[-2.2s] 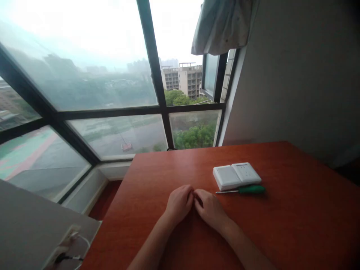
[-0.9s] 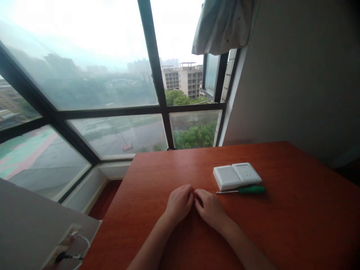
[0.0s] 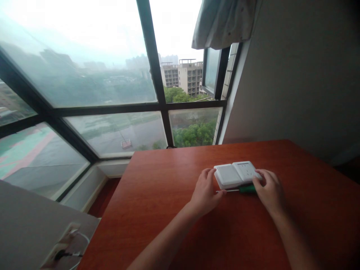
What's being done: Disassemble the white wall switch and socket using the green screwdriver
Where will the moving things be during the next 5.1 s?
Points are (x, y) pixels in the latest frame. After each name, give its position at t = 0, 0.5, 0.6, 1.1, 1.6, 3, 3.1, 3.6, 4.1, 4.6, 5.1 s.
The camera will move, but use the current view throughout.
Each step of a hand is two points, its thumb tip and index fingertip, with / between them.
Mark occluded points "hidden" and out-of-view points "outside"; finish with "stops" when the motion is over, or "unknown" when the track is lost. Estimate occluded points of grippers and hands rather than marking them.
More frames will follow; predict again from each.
green-handled screwdriver: (243, 190) (240, 189) (236, 191) (218, 204) (222, 204) (212, 197) (216, 201) (237, 250) (228, 241) (232, 243) (228, 252)
white wall socket: (247, 172) (240, 173) (233, 175) (208, 182) (207, 177) stops
white wall switch body: (228, 176) (223, 176) (216, 178) (188, 186) (188, 188) (194, 202) stops
white square switch frame: (228, 174) (223, 174) (216, 176) (188, 184) (187, 186) (193, 200) stops
white switch rocker covers: (228, 174) (223, 174) (216, 176) (188, 184) (188, 186) (193, 200) stops
left hand: (224, 193)/(218, 170) (223, 189)/(217, 167) (215, 190)/(211, 169) (185, 198)/(184, 176) (185, 201)/(183, 178) (194, 220)/(197, 189) (194, 220)/(198, 188) (193, 219)/(203, 192) stops
right hand: (256, 176)/(255, 170) (246, 177)/(247, 170) (241, 179)/(240, 171) (221, 206)/(217, 183) (225, 209)/(218, 205) (210, 202)/(205, 195) (216, 207)/(211, 195) (251, 265)/(229, 241) (255, 265)/(228, 242) outside/(228, 242) (246, 266)/(223, 242)

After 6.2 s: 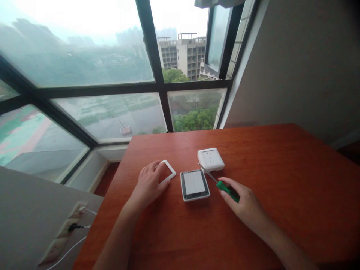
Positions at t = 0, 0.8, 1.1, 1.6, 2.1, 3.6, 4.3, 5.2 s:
green-handled screwdriver: (220, 185) (235, 195) (235, 188) (229, 176) (233, 186) (228, 193) (232, 183) (223, 175)
white switch rocker covers: (194, 182) (194, 185) (195, 185) (195, 185) (184, 172) (161, 172) stops
left hand: (167, 179)/(166, 163) (196, 193)/(198, 175) (197, 193)/(200, 175) (198, 195)/(200, 175) (187, 179)/(184, 165) (158, 177)/(161, 172) (195, 203)/(194, 176) (199, 201)/(195, 175)
right hand: (224, 191)/(219, 181) (243, 201)/(231, 190) (244, 190)/(229, 186) (230, 175)/(236, 184) (235, 184)/(230, 188) (230, 194)/(223, 194) (247, 197)/(234, 184) (223, 166)/(231, 164)

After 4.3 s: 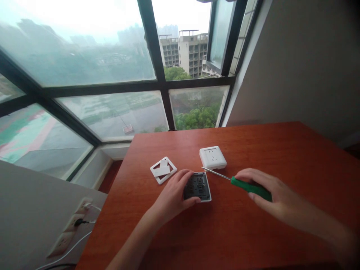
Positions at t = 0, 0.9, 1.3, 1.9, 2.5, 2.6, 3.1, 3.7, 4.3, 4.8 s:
green-handled screwdriver: (235, 181) (226, 173) (213, 166) (213, 171) (212, 172) (216, 168) stops
right hand: (250, 195)/(237, 182) (226, 164)/(234, 162) (206, 158)/(217, 158) (205, 153)/(226, 159) (220, 174)/(200, 166) (214, 169)/(203, 156) (222, 167)/(204, 150) (218, 156)/(226, 154) (219, 165)/(206, 147) (216, 160)/(217, 153)

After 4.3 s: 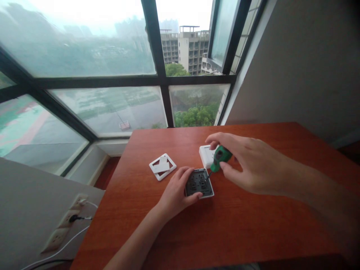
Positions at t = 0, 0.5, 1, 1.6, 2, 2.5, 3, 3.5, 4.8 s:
green-handled screwdriver: (217, 164) (218, 165) (218, 167) (217, 169) (218, 172) (218, 170) (217, 169) (218, 171) (221, 167)
right hand: (220, 161)/(207, 144) (217, 156)/(218, 150) (219, 156)/(219, 152) (226, 169)/(209, 159) (221, 163)/(222, 159) (225, 168)/(213, 158) (221, 169)/(210, 155) (217, 166)/(215, 156) (229, 169)/(214, 152)

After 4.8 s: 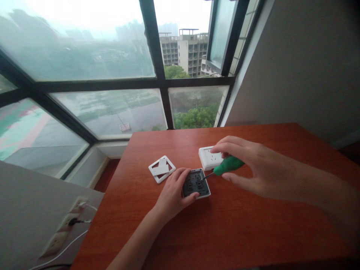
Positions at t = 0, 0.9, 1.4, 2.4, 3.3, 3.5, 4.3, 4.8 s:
green-handled screwdriver: (220, 170) (214, 166) (235, 169) (236, 167) (232, 168) (230, 168) (216, 167) (207, 169)
left hand: (196, 195)/(193, 171) (195, 194)/(193, 171) (201, 180)/(201, 181) (199, 177)/(199, 178) (152, 188)/(150, 191) (152, 189)/(150, 190) (183, 199)/(179, 173) (193, 201)/(188, 173)
right hand: (228, 171)/(213, 155) (230, 166)/(209, 157) (249, 163)/(247, 156) (251, 163)/(248, 155) (247, 163)/(244, 155) (245, 164)/(243, 155) (230, 161)/(227, 153) (218, 165)/(212, 156)

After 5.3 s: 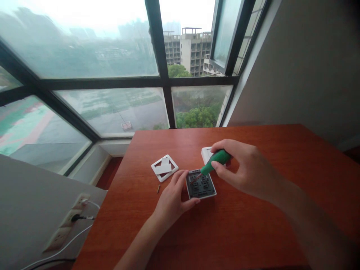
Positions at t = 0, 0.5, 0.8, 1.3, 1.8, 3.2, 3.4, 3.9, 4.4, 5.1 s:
green-handled screwdriver: (208, 168) (202, 170) (192, 163) (194, 159) (198, 165) (191, 162) (192, 164) (195, 166) stops
right hand: (217, 162)/(211, 154) (198, 160)/(209, 160) (182, 164)/(185, 159) (184, 160)/(187, 151) (189, 151)/(197, 145) (188, 162)/(188, 161) (186, 169)/(183, 159) (187, 156)/(194, 153) (191, 162)/(186, 161) (192, 164)/(188, 160)

